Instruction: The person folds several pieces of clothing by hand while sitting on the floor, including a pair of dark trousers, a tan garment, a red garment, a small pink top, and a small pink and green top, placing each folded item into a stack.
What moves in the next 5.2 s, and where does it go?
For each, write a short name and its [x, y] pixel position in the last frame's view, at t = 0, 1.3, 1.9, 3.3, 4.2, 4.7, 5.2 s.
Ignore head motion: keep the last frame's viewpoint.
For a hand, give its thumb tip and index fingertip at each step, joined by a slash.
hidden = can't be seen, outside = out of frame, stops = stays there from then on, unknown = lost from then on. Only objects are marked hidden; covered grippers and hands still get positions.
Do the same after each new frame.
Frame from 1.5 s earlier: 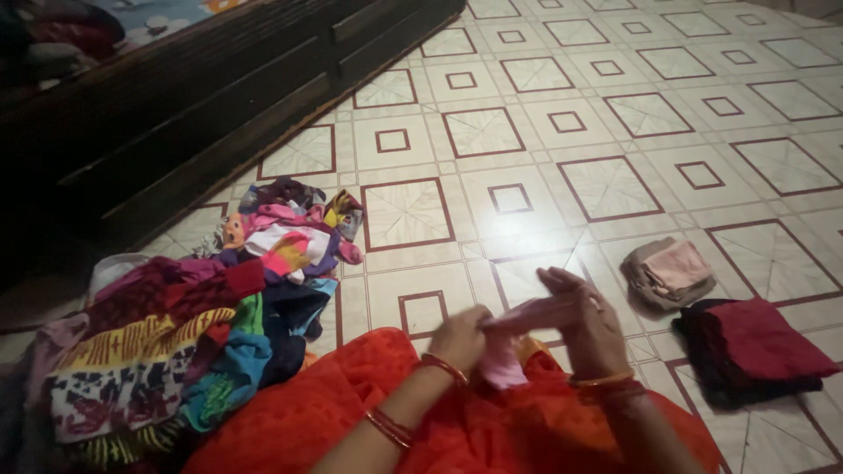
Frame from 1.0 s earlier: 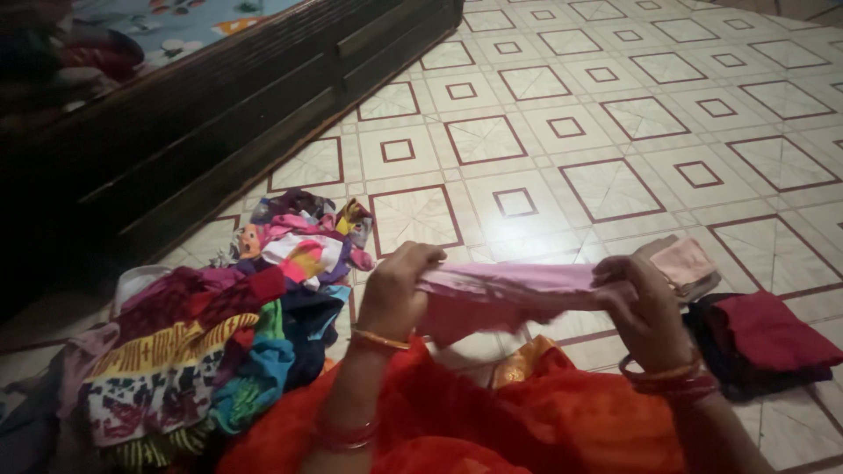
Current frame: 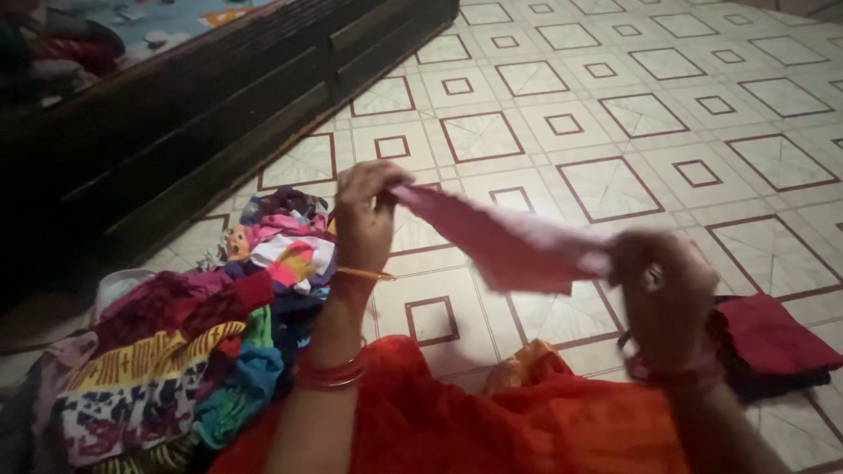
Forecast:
small pink top with green trim: [511, 245] [465, 271] [488, 257] [474, 298] [469, 299] [466, 302] [477, 292]
left hand: [394, 196]/[403, 184] [367, 258]/[374, 250] [373, 239]/[378, 228] [414, 329]/[409, 299] [383, 323]/[376, 323] [373, 322]/[375, 323] [389, 290]/[392, 289]
right hand: [626, 249]/[622, 247] [552, 279]/[549, 275] [599, 244]/[600, 235] [544, 325]/[562, 285] [567, 320]/[566, 324] [576, 330]/[569, 331] [583, 303]/[579, 310]

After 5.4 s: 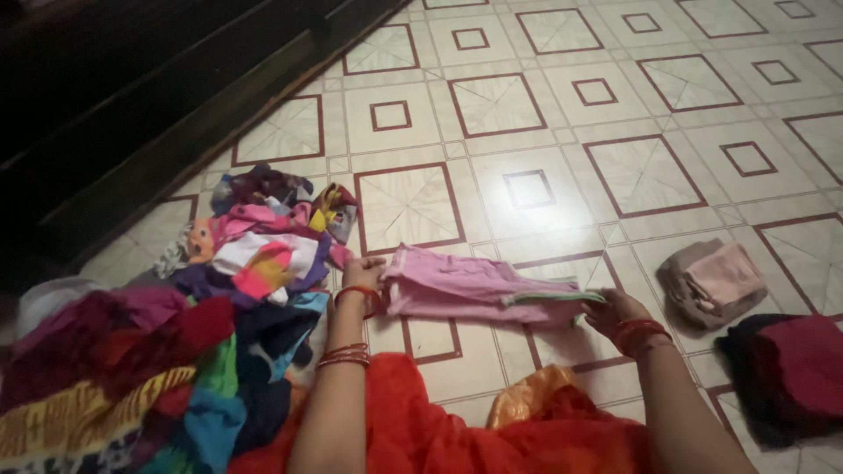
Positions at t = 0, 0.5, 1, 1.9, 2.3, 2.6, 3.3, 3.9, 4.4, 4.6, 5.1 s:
small pink top with green trim: [481, 287] [474, 285] [479, 299] [480, 296] [482, 297] [483, 296] [488, 291] [490, 293] [472, 315] [471, 326] [470, 324]
left hand: [386, 267]/[389, 261] [396, 288]/[398, 275] [432, 294]/[440, 290] [445, 312]/[454, 309] [439, 314]/[452, 311] [470, 314]/[481, 304] [504, 341]/[501, 297] [407, 305]/[387, 278] [379, 284]/[368, 258] [380, 273]/[373, 255] [438, 314]/[425, 280]
right hand: [603, 290]/[592, 293] [561, 304]/[567, 290] [576, 302]/[589, 293] [527, 310]/[527, 290] [519, 313]/[519, 274] [516, 321]/[505, 305] [510, 357]/[519, 299] [522, 340]/[524, 294] [557, 332]/[548, 334] [562, 329]/[543, 320] [567, 326]/[568, 322]

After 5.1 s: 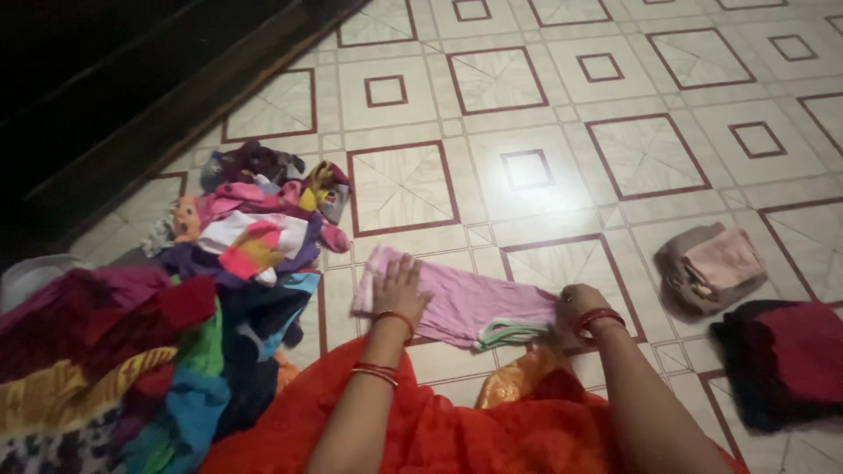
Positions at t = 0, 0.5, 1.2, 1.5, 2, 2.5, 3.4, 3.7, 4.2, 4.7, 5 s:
small pink top with green trim: [464, 304] [458, 293] [463, 299] [468, 298] [471, 294] [471, 295] [445, 288] stops
left hand: [432, 294]/[419, 261] [509, 323]/[502, 283] [419, 275]/[402, 242] [419, 278]/[407, 247] [420, 273]/[408, 242] stops
right hand: [560, 307]/[562, 304] [498, 327]/[508, 288] [498, 333]/[516, 278] [521, 319]/[547, 269] [554, 308]/[575, 314] [553, 284]/[573, 302] [495, 291]/[498, 281] [473, 300]/[480, 294] [487, 304]/[479, 276] [474, 299]/[485, 265] [474, 308]/[480, 274]

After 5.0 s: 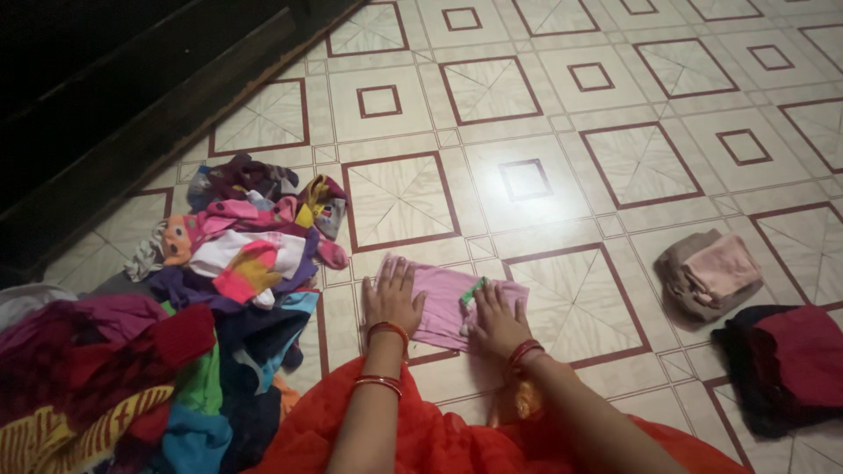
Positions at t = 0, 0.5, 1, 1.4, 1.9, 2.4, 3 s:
small pink top with green trim: [448, 307] [449, 307] [464, 308] [484, 312] [475, 307] [450, 305] [456, 308]
left hand: [423, 292]/[410, 261] [423, 292]/[410, 261] [438, 295]/[423, 265] [478, 285]/[461, 260] [472, 299]/[468, 269] [427, 304]/[420, 262] [469, 304]/[454, 269]
right hand: [476, 324]/[481, 289] [507, 319]/[536, 290] [522, 321]/[528, 289] [528, 304]/[528, 273] [486, 307]/[500, 266] [459, 344]/[468, 291] [456, 348]/[475, 292]

